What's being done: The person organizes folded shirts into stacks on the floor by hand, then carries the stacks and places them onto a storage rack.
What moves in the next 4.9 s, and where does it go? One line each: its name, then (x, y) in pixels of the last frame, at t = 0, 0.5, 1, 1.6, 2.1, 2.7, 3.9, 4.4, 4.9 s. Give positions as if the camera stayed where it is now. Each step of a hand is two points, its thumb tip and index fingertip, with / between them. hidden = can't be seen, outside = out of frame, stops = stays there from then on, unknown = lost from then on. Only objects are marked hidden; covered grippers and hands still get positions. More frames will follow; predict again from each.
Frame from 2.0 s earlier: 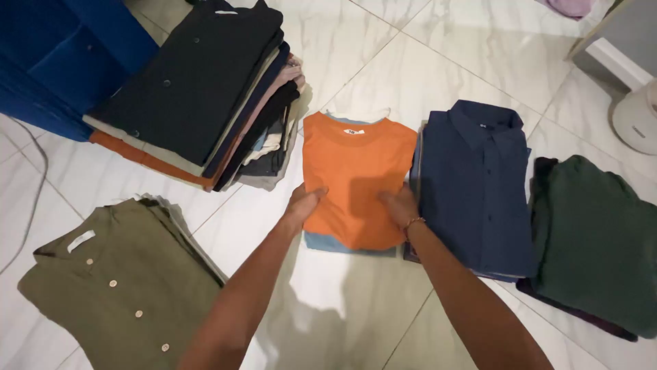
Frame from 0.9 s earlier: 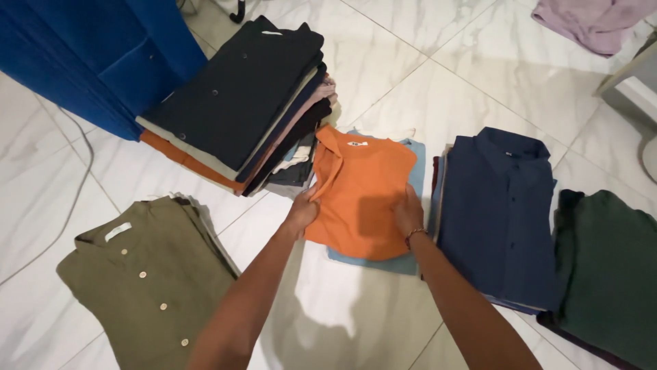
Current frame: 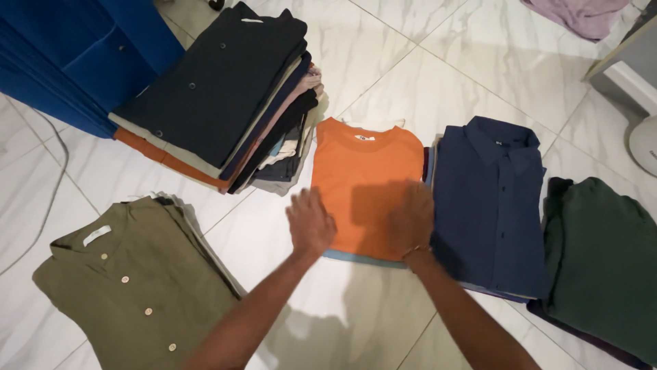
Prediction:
black collarless button shirt: (214, 84) (214, 84) (214, 84) (228, 134) (376, 154) (433, 153) (488, 184) (492, 191) (492, 191)
left hand: (325, 218)/(314, 193) (282, 179)/(284, 176) (209, 158)/(225, 148) (211, 106)/(239, 88) (319, 108)/(348, 108) (371, 121)/(394, 125) (458, 217)/(454, 189) (360, 173)/(364, 168) (203, 140)/(176, 147)
right hand: (394, 203)/(401, 181) (315, 192)/(312, 177) (225, 156)/(211, 125) (276, 192)/(254, 185) (432, 151)/(440, 126) (481, 146)/(494, 110) (504, 195)/(520, 189) (400, 152)/(398, 142) (261, 158)/(256, 151)

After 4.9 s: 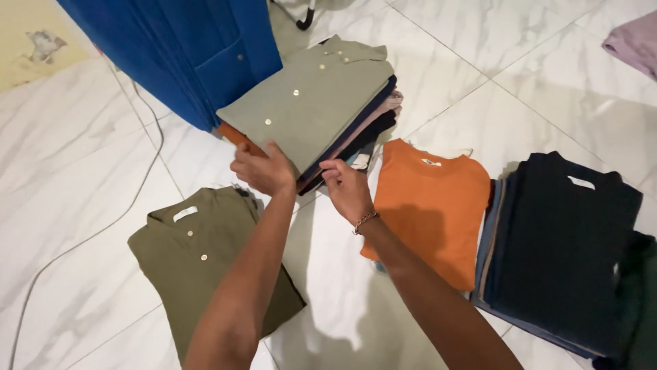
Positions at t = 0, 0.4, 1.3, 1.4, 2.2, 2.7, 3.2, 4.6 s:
sage gray-green button-down shirt: (308, 101) (306, 99) (375, 239) (378, 249) (378, 260) (375, 262) (374, 261) (370, 259)
left hand: (274, 144)/(248, 147) (273, 121)/(259, 128) (323, 203)/(337, 211) (343, 206)/(336, 212) (347, 194)/(341, 188) (359, 214)/(356, 194) (348, 231)/(352, 223) (344, 238)/(354, 227)
right hand: (329, 171)/(324, 164) (325, 181)/(321, 172) (416, 254)/(402, 251) (419, 262)/(411, 260) (389, 189)/(385, 188) (372, 221)/(367, 203) (377, 226)/(373, 225) (375, 238)/(358, 229)

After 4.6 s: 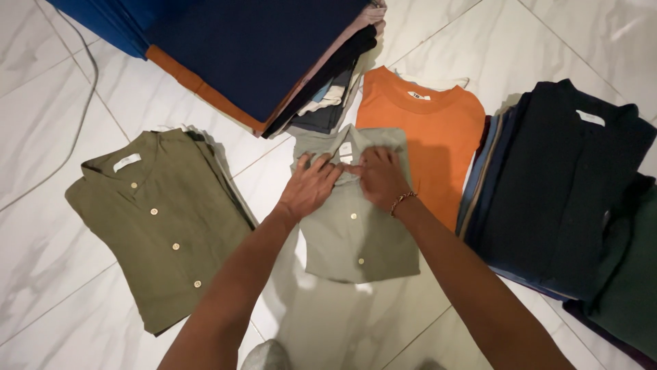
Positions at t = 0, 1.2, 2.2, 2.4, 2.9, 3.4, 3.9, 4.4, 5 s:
sage gray-green button-down shirt: (356, 203) (356, 205) (356, 204) (359, 197) (357, 193) (281, 178) (142, 205) (133, 211) (128, 202)
left hand: (329, 180)/(340, 167) (330, 180)/(339, 167) (330, 169)/(336, 151) (313, 157)/(298, 140) (326, 174)/(320, 173) (240, 159)/(270, 148) (93, 205)/(98, 209) (85, 217)/(75, 197) (134, 186)/(134, 177)
right hand: (365, 181)/(345, 170) (364, 182)/(349, 172) (365, 162)/(360, 152) (402, 134)/(413, 124) (388, 180)/(388, 175) (289, 156)/(279, 130) (206, 182)/(213, 173) (198, 174)/(205, 157) (220, 134)/(221, 99)

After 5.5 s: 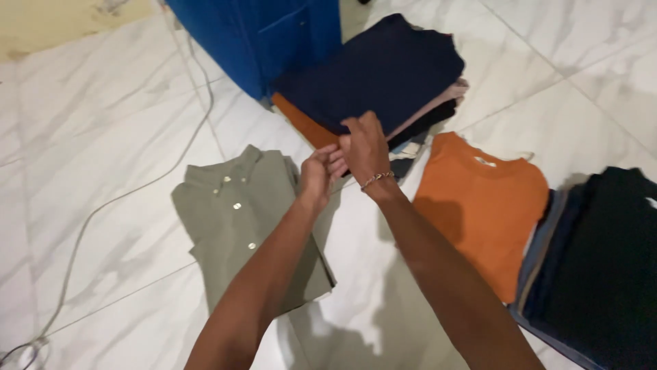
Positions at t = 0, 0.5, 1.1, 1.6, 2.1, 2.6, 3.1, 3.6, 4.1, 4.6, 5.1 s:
navy T-shirt: (372, 74) (381, 144) (525, 159) (478, 213) (466, 217) (464, 222) (473, 218) (469, 221) (471, 231) stops
rust-brown button shirt: (306, 123) (306, 123) (306, 123) (306, 123) (306, 123) (306, 123) (306, 123) (306, 123) (306, 123) (369, 100) (392, 154)
left hand: (323, 152)/(336, 145) (363, 104)/(405, 89) (451, 91)/(510, 88) (447, 203)/(440, 195) (412, 209)/(404, 207) (409, 218)/(404, 216) (454, 237)/(447, 206) (425, 214)/(399, 211) (323, 149)/(302, 164) (328, 125)/(327, 117) (366, 192)/(372, 178)
right hand: (348, 136)/(346, 123) (441, 208)/(421, 204) (617, 158)/(598, 146) (522, 237)/(530, 241) (507, 255)/(526, 255) (512, 241)/(529, 244) (476, 242)/(506, 220) (493, 234)/(520, 242) (433, 220)/(454, 194) (382, 175)/(361, 177) (432, 154)/(421, 155)

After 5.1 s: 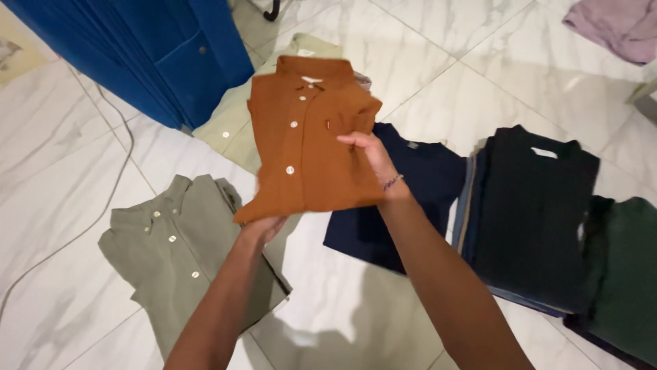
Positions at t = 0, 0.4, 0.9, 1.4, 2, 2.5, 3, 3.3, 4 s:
rust-brown button shirt: (310, 142) (408, 179) (544, 178) (539, 214) (529, 211) stops
pale lime button-down shirt: (234, 125) (234, 125) (234, 125) (234, 125) (234, 125) (234, 125) (234, 125) (270, 109) (325, 164)
left hand: (293, 180)/(300, 169) (321, 113)/(385, 107) (484, 113)/(529, 121) (492, 199)/(490, 187) (512, 236)/(506, 206) (418, 177)/(418, 164) (254, 162)/(219, 159) (237, 148)/(212, 164) (243, 137)/(290, 137)
right hand: (345, 135)/(336, 137) (491, 198)/(468, 164) (615, 184)/(614, 172) (630, 225)/(630, 222) (564, 234)/(562, 230) (511, 167)/(511, 159) (286, 179)/(278, 160) (276, 174)/(282, 160) (367, 161)/(354, 145)

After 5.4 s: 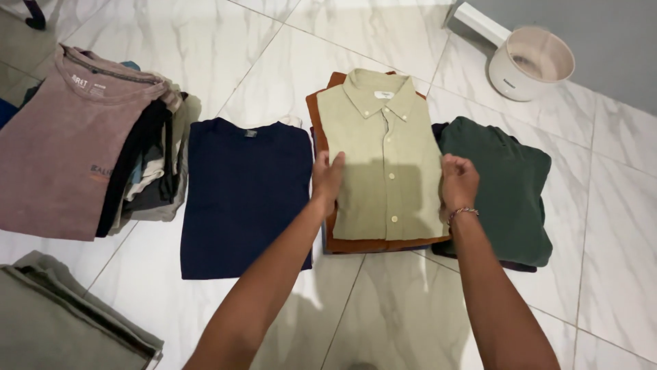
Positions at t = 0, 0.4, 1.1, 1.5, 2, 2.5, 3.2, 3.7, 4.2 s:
pale lime button-down shirt: (383, 159) (384, 162) (369, 163) stops
mauve T-shirt: (70, 144) (70, 144) (70, 144) (70, 144) (109, 134) (84, 128) (265, 154) (253, 134) (252, 179)
left hand: (343, 155)/(343, 157) (356, 177)/(354, 199) (341, 221)/(329, 237) (194, 182)/(197, 185) (72, 202)/(66, 220) (57, 179)/(69, 172) (144, 182)/(219, 177) (195, 121)/(195, 110) (213, 183)/(209, 175)
right hand: (443, 158)/(444, 164) (431, 168)/(436, 174) (364, 161)/(377, 130) (285, 210)/(292, 209) (165, 232)/(166, 231) (170, 203)/(169, 211) (282, 138)/(272, 137) (292, 131)/(287, 130) (288, 175)/(287, 175)

